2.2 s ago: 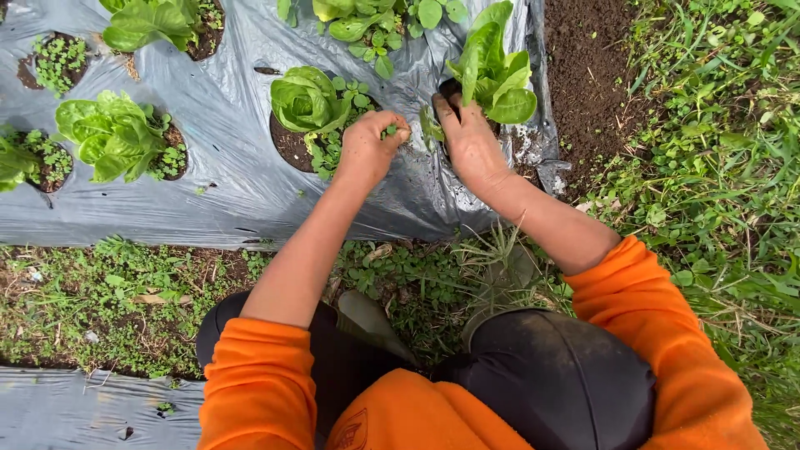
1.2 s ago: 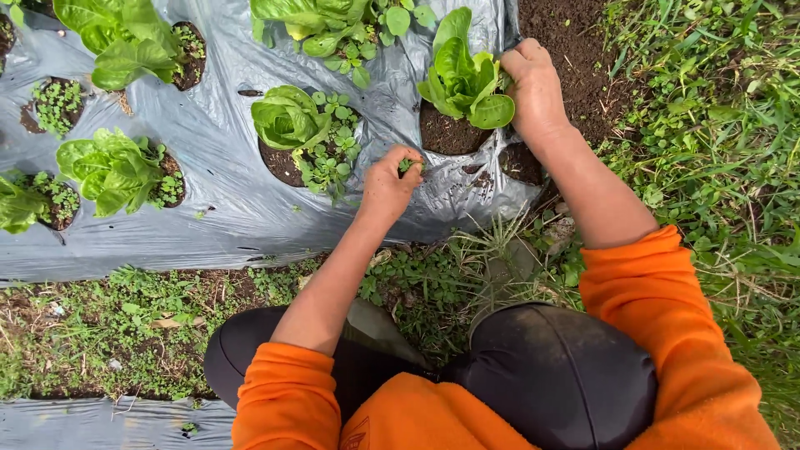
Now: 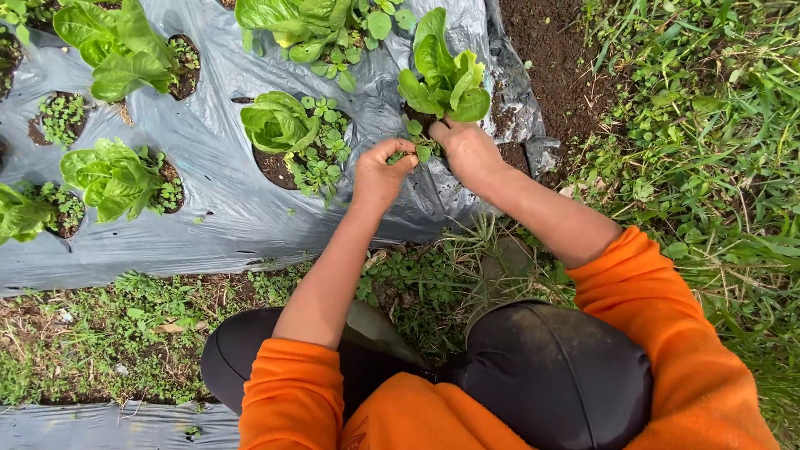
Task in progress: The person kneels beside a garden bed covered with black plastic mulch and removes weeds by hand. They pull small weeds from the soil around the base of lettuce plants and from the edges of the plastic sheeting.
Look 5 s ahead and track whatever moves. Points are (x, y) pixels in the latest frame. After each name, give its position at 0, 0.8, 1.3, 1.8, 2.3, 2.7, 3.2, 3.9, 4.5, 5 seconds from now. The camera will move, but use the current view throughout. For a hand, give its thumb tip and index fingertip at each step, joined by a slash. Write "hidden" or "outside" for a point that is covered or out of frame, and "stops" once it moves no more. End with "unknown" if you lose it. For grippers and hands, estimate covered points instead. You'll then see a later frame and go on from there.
small green weed sprigs: (396, 157) (429, 173) (451, 184) (451, 182) hidden hidden hidden hidden hidden hidden
pale-leaved weed sprig: (421, 140) (499, 155) (561, 101) (515, 146) (727, 60) hidden hidden hidden hidden hidden
small green weed leaf: hidden hidden hidden hidden hidden hidden (604, 23) outside outside outside
left hand: (415, 156)/(414, 148) (460, 197)/(458, 192) (475, 184)/(472, 178) (470, 181)/(469, 176) (650, 196)/(659, 129) (497, 205)/(492, 208) (539, 171)/(545, 171) outside outside outside
right hand: (446, 144)/(440, 139) (514, 180)/(506, 164) (554, 120)/(566, 112) (527, 171)/(519, 157) (694, 124)/(756, 63) outside (607, 32)/(601, 28) outside outside outside

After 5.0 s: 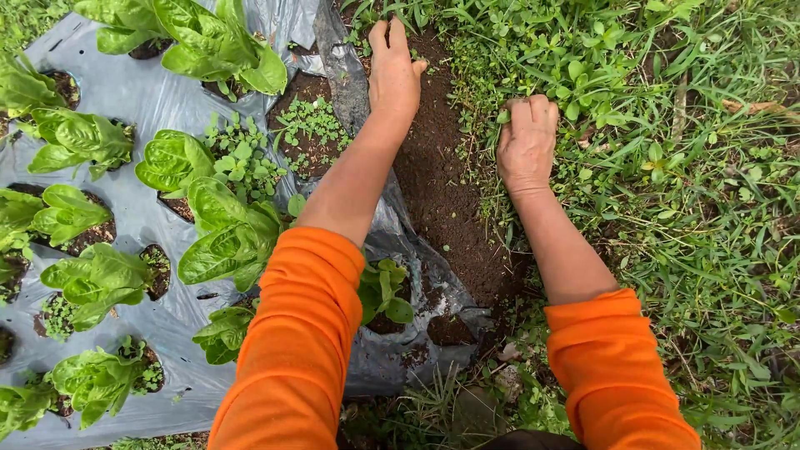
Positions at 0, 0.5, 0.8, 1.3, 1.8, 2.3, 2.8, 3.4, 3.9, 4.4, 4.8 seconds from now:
clump of grassy weeds: hidden outside outside outside outside (403, 47) (411, 79) (306, 190) (292, 234) (361, 260) (410, 295)
left hand: (420, 64)/(396, 20) (424, 10)/(426, 23) (399, 27)/(420, 6) (406, 2)/outside (433, 3)/outside (378, 53)/(385, 47) (412, 95)/(395, 98) (311, 207)/(291, 183) (293, 252)/(286, 227) (360, 273)/(350, 233) (407, 299)/(408, 256)
right hand: (521, 124)/(511, 108) (515, 122)/(509, 109) (519, 123)/(513, 109) (512, 112)/(505, 114) (518, 126)/(514, 112) (517, 129)/(512, 113) (519, 123)/(511, 110) (398, 110)/(389, 114) (389, 129)/(383, 127) (467, 178)/(462, 161) (454, 183)/(454, 177)

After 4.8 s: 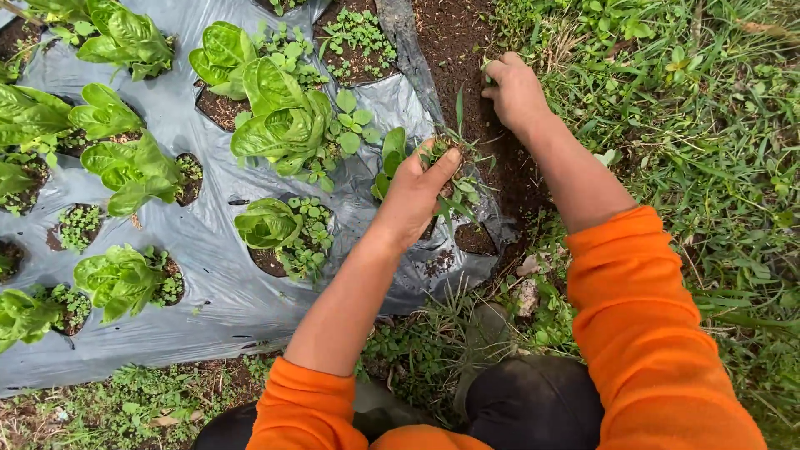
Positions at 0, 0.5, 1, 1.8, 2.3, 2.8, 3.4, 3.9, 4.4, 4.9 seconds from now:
clump of grassy weeds: (452, 162) (506, 223) (587, 163) hidden hidden hidden hidden hidden hidden hidden
bunch of tiny weed seedlings: hidden hidden hidden (460, 38) (435, 35) (413, 33) (453, 15) (456, 8) (422, 10) (394, 11)
gray-black plastic mulch sheet: (215, 256) (215, 256) (215, 256) (215, 256) (215, 256) (215, 256) (212, 239) (196, 208) stops
left hand: (455, 154)/(450, 134) (517, 214)/(499, 200) (628, 258)/(588, 191) (433, 63)/(397, 49) (370, 79)/(369, 84) (369, 79)/(366, 88) (417, 84)/(437, 68) (395, 61)/(397, 65) (332, 45)/(335, 41) (330, 68)/(322, 58)
right hand: (485, 93)/(486, 86) (516, 123)/(506, 115) (601, 102)/(612, 37) (469, 48)/(463, 20) (406, 5)/outside (404, 41)/(403, 29) (451, 24)/(449, 18) (452, 14)/(453, 8) (389, 52)/(387, 31) (394, 26)/(398, 19)

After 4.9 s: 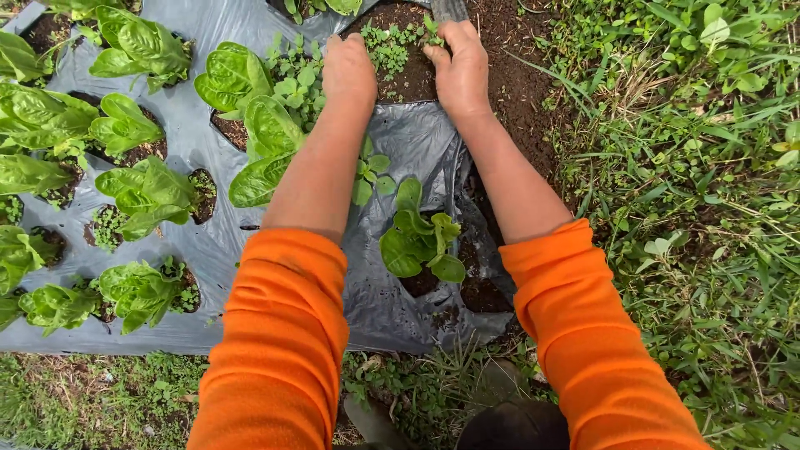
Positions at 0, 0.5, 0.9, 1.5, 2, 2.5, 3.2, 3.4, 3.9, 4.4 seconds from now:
bunch of tiny weed seedlings: (431, 31) (439, 29) (394, 51) (404, 42) (431, 67) (431, 64) (415, 39) (392, 58) (450, 58) (431, 45)
bunch of small leafy weeds: (375, 44) (378, 49) (346, 65) (333, 35) (389, 28) (357, 10) (301, 64) (302, 62) (321, 63) (313, 77)
left hand: (356, 83)/(348, 72) (371, 72)/(361, 69) (351, 81)/(339, 77) (343, 57)/(328, 54) (395, 69)/(397, 39) (370, 20)/(364, 17) (330, 65)/(322, 65) (329, 64)/(321, 61) (350, 63)/(348, 61) (352, 69)/(341, 71)
right hand: (430, 48)/(435, 41) (438, 43)/(436, 33) (427, 50)/(413, 34) (415, 57)/(417, 39) (430, 74)/(433, 58) (437, 72)/(427, 56) (426, 46)/(421, 38) (387, 75)/(395, 51) (482, 60)/(450, 51) (459, 48)/(438, 36)

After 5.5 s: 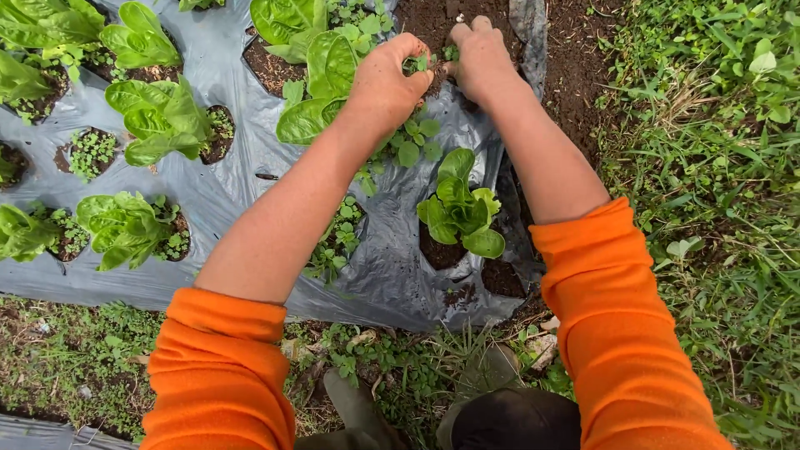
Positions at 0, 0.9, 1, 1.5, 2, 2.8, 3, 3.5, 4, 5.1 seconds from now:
broad round-leaved weed: (419, 140) (419, 140) (419, 140) (419, 140) (419, 140) (406, 147) (446, 123) (545, 130) (544, 144) (537, 143)
gray-green lobed weed: hidden hidden hidden (375, 163) (375, 163) (375, 163) (372, 167) (385, 151) (378, 195) (402, 197)
left hand: (427, 76)/(428, 67) (713, 351)/(757, 329) (688, 343)/(687, 333) (459, 287)/(455, 273) (377, 199)/(359, 179) (380, 182)/(366, 167) (387, 187)/(360, 173) (374, 163)/(372, 152) (379, 196)/(370, 181) (362, 221)/(376, 205)
right hand: (446, 70)/(455, 43) outside outside (532, 320)/(540, 314) (440, 185)/(442, 148) (425, 142)/(412, 138) (445, 110)/(446, 113) (529, 127)/(552, 101) (539, 147)/(535, 137) (542, 148)/(538, 141)

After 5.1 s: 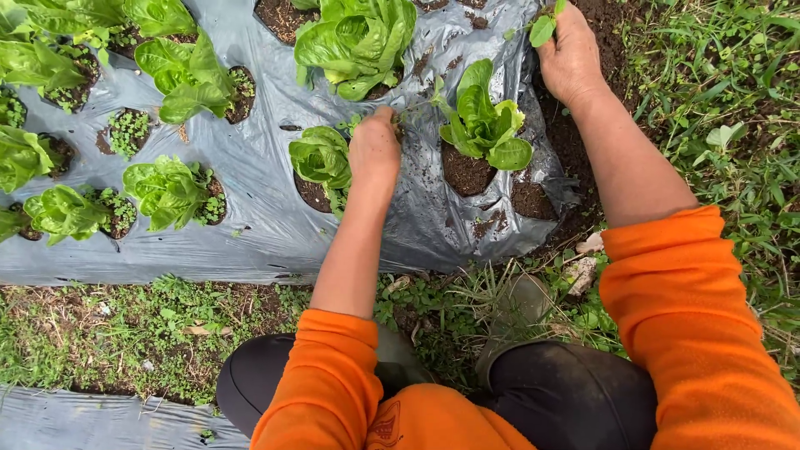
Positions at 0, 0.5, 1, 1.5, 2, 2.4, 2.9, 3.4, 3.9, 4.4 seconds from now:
broad round-leaved weed: (542, 26) (540, 29) (570, 22) (457, 91) (448, 191) (458, 177) (452, 174) (437, 181) (433, 173) (416, 165)
gray-green lobed weed: (412, 110) (395, 92) (397, 93) (380, 83) (410, 156) (420, 152) (403, 143) (388, 150) (388, 142) (374, 130)
left hand: (376, 140)/(388, 123) (354, 84)/(356, 87) (343, 101)/(352, 103) (343, 96)/(323, 111) (427, 187)/(426, 168) (397, 134)/(400, 130) (416, 196)/(410, 191) (377, 152)/(374, 144) (387, 219)/(385, 212) (411, 196)/(403, 183)
right hand: (548, 34)/(544, 25) (554, 40)/(545, 31) (553, 10)/(560, 32) (446, 106)/(435, 96) (462, 200)/(449, 188) (475, 187)/(460, 176) (464, 175)/(449, 171) (437, 181)/(434, 182) (427, 170)/(426, 167) (430, 176)/(409, 149)

